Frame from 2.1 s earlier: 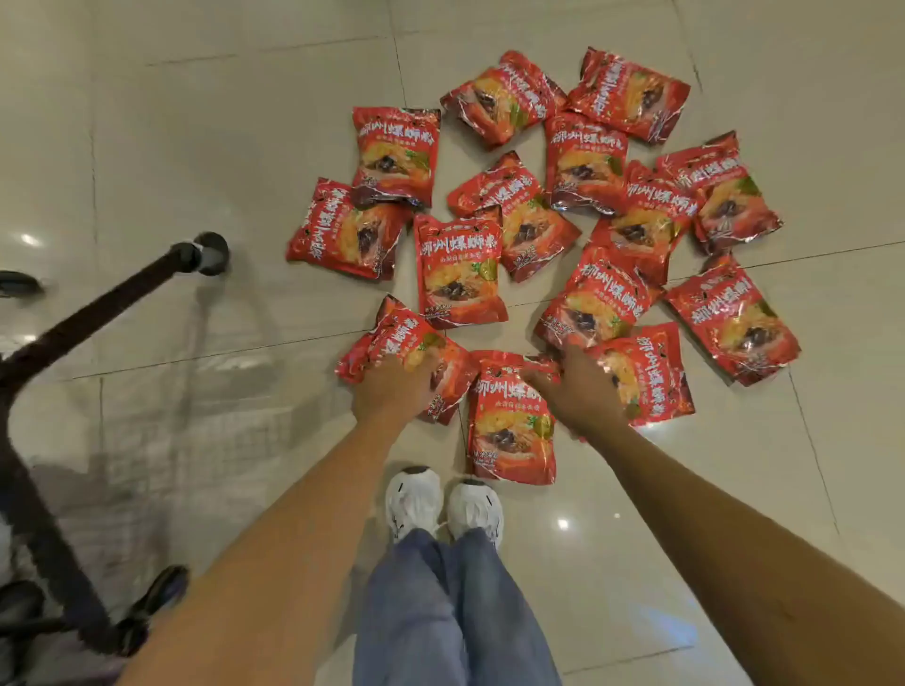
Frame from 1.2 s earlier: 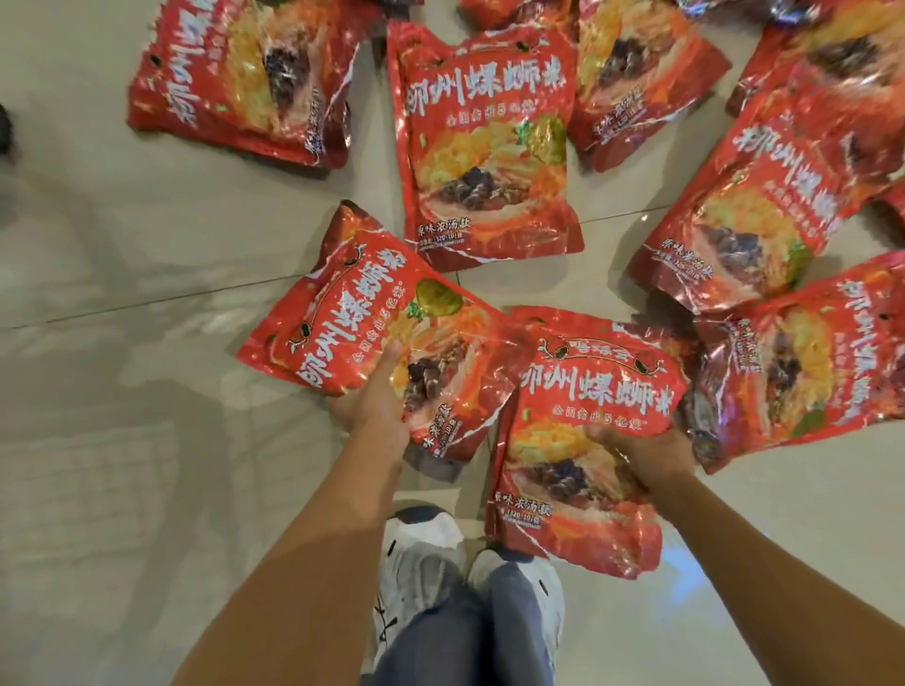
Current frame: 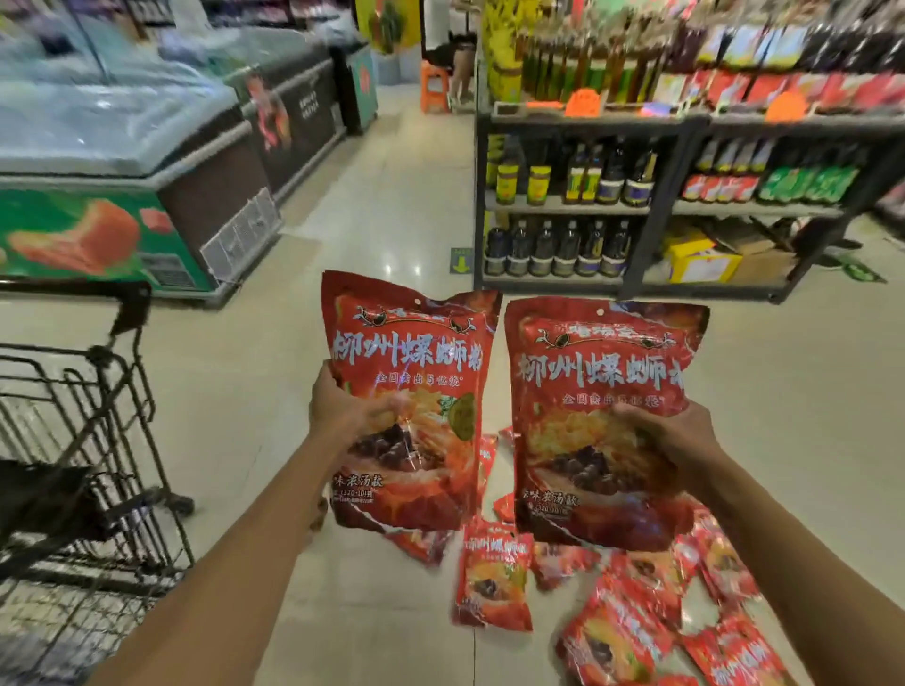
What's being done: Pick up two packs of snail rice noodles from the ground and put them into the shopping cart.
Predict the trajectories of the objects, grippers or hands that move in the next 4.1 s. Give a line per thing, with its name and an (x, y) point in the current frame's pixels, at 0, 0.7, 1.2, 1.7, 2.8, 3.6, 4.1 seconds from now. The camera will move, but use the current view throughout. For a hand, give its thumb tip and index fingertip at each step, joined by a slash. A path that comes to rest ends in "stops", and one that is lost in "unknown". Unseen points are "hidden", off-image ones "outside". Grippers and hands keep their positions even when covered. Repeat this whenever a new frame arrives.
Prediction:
red snail rice noodle pack: (407, 403) outside hidden outside outside outside outside
red snail rice noodle pack: (601, 421) (96, 381) outside outside outside stops
left hand: (413, 395)/(354, 362) outside unknown
right hand: (610, 405)/(629, 394) (79, 341)/(160, 291) outside outside outside outside outside

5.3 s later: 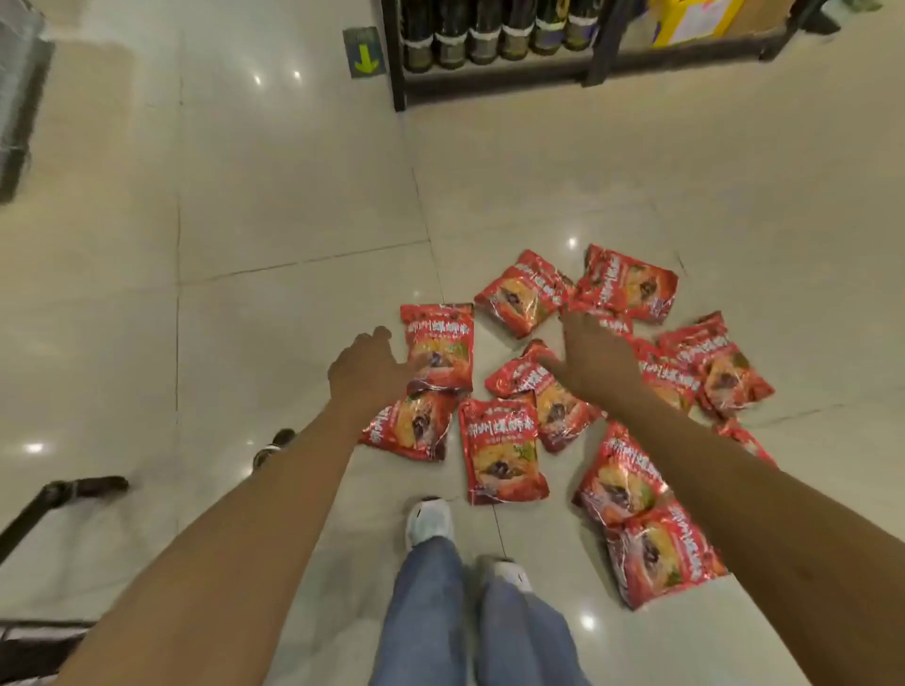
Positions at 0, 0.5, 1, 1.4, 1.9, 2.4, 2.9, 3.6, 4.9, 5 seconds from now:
red snail rice noodle pack: (412, 421) (412, 421) (407, 413) (409, 422) (424, 395) (296, 24) hidden hidden outside outside
red snail rice noodle pack: (502, 448) (502, 448) (499, 443) (497, 440) (539, 388) (638, 80) outside hidden outside outside
left hand: (431, 345)/(386, 332) (420, 422)/(403, 437) (415, 418)/(407, 440) (421, 426)/(420, 436) (427, 402)/(415, 393) (304, 64)/(268, 28) unknown
right hand: (535, 352)/(563, 318) (493, 424)/(522, 420) (498, 443)/(522, 443) (491, 440)/(508, 434) (539, 388)/(554, 382) (654, 56)/(656, 59) outside unknown

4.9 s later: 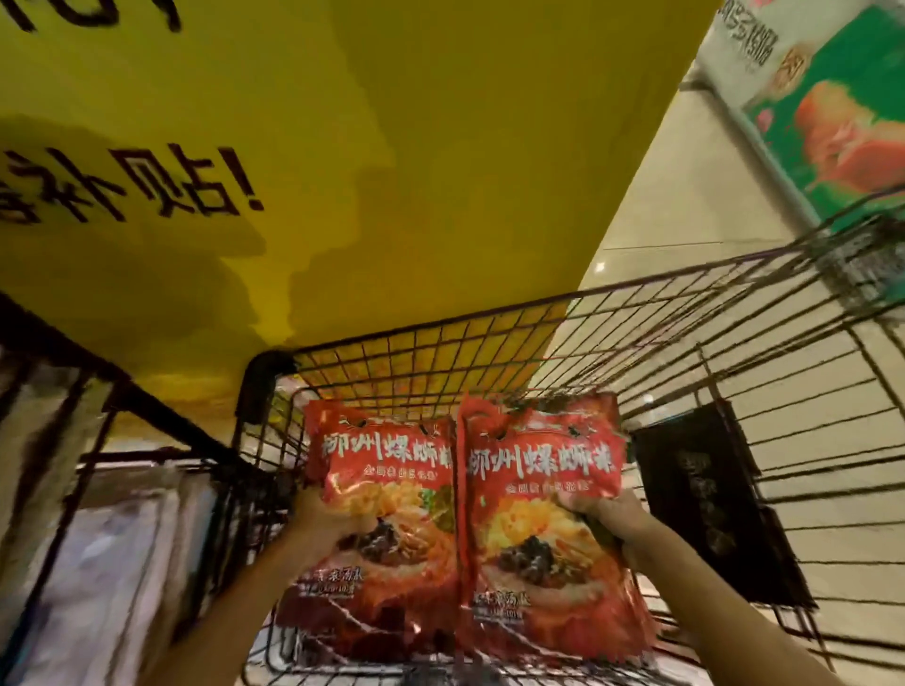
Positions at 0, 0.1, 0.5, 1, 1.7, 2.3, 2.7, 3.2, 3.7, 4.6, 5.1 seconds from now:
red snail rice noodle pack: (379, 521) (374, 529) (366, 538) stops
red snail rice noodle pack: (549, 526) (532, 525) (503, 542) (498, 537) (528, 608) stops
left hand: (379, 524)/(353, 498) (374, 531)/(359, 502) (361, 543)/(305, 474) (401, 597)/(380, 512) (566, 479)/(544, 378) unknown
right hand: (551, 505)/(560, 488) (533, 505)/(541, 491) (502, 530)/(521, 521) (478, 580)/(488, 473) (596, 461)/(620, 412) unknown

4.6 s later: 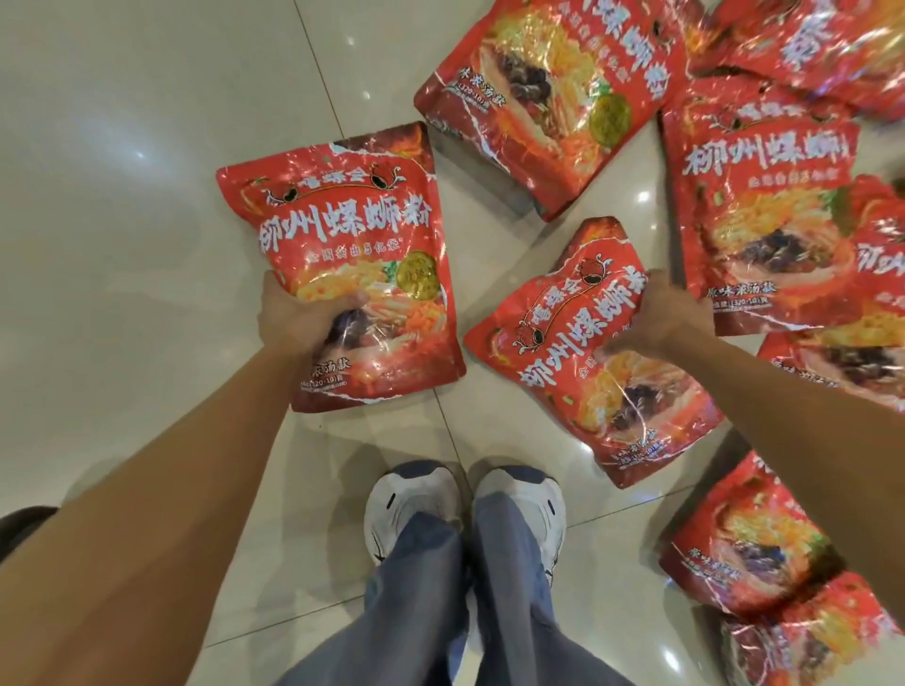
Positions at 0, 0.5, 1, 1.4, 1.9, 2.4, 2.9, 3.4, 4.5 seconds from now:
red snail rice noodle pack: (356, 269) (359, 315) hidden hidden hidden hidden hidden hidden hidden
red snail rice noodle pack: (601, 354) (623, 360) hidden hidden hidden hidden hidden hidden hidden
left hand: (370, 293)/(306, 271) (368, 341)/(302, 287) unknown
right hand: (589, 355)/(641, 291) (613, 351)/(640, 327) unknown

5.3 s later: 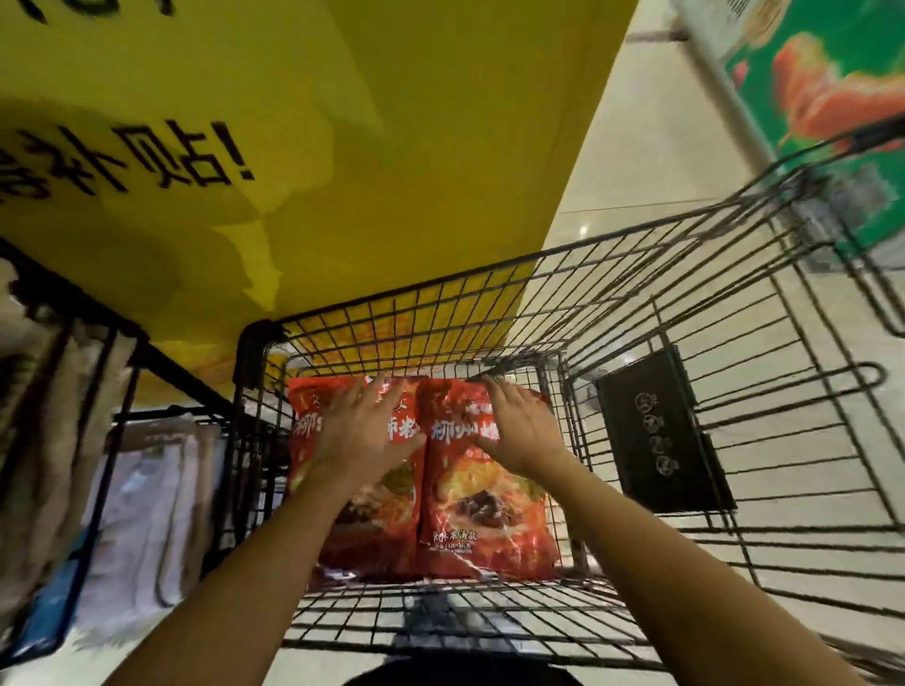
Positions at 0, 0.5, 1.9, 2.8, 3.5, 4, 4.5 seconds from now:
left hand: (429, 429)/(402, 366) (803, 450)/(803, 300) unknown
right hand: (465, 430)/(486, 366) (819, 454)/(902, 350) unknown

